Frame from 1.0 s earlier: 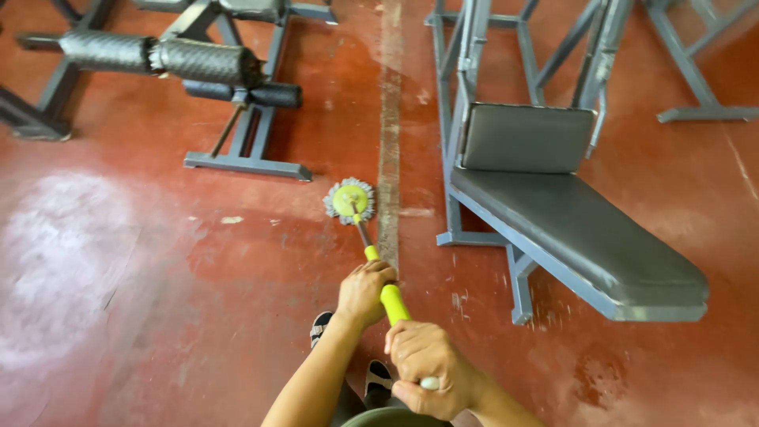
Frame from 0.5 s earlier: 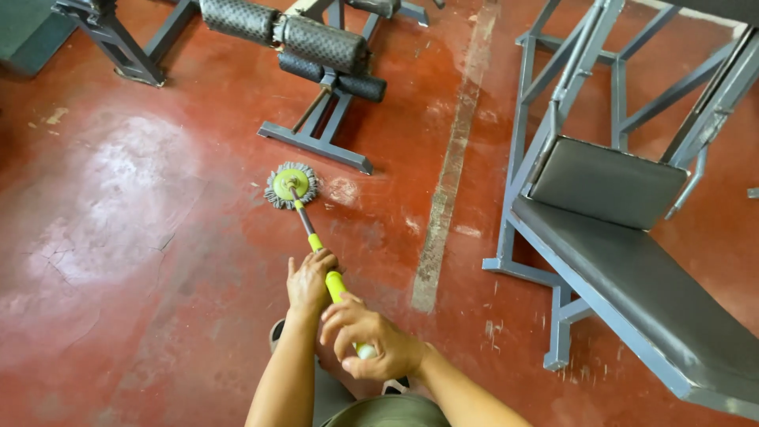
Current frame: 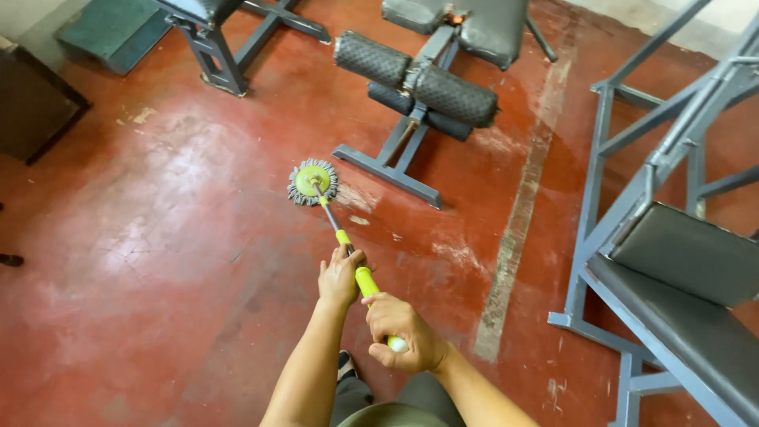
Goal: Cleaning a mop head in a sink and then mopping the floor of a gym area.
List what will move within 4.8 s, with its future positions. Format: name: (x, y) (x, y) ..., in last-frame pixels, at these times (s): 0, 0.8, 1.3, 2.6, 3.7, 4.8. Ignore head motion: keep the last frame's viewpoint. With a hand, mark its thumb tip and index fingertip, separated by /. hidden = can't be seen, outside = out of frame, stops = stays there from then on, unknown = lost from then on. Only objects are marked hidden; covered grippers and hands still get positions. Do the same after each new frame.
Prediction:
lime-green spin mop with round head: (343, 238) (245, 78) outside outside outside outside
left hand: (372, 271)/(362, 268) (276, 138)/(271, 134) (276, 66)/(273, 65) (258, 9)/(262, 15) outside outside
right hand: (374, 353)/(388, 349) (183, 123)/(198, 123) outside outside outside outside

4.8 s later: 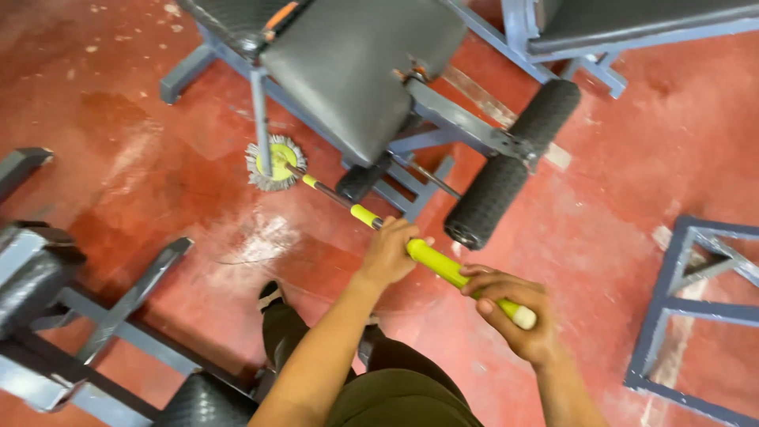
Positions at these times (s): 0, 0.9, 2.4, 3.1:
lime-green spin mop with round head: (369, 217) outside (502, 356) (528, 368)
left hand: (422, 247)/(412, 248) (353, 379)/(342, 394) (460, 315)/(456, 308) (486, 344)/(483, 334)
right hand: (476, 305)/(475, 308) outside outside outside

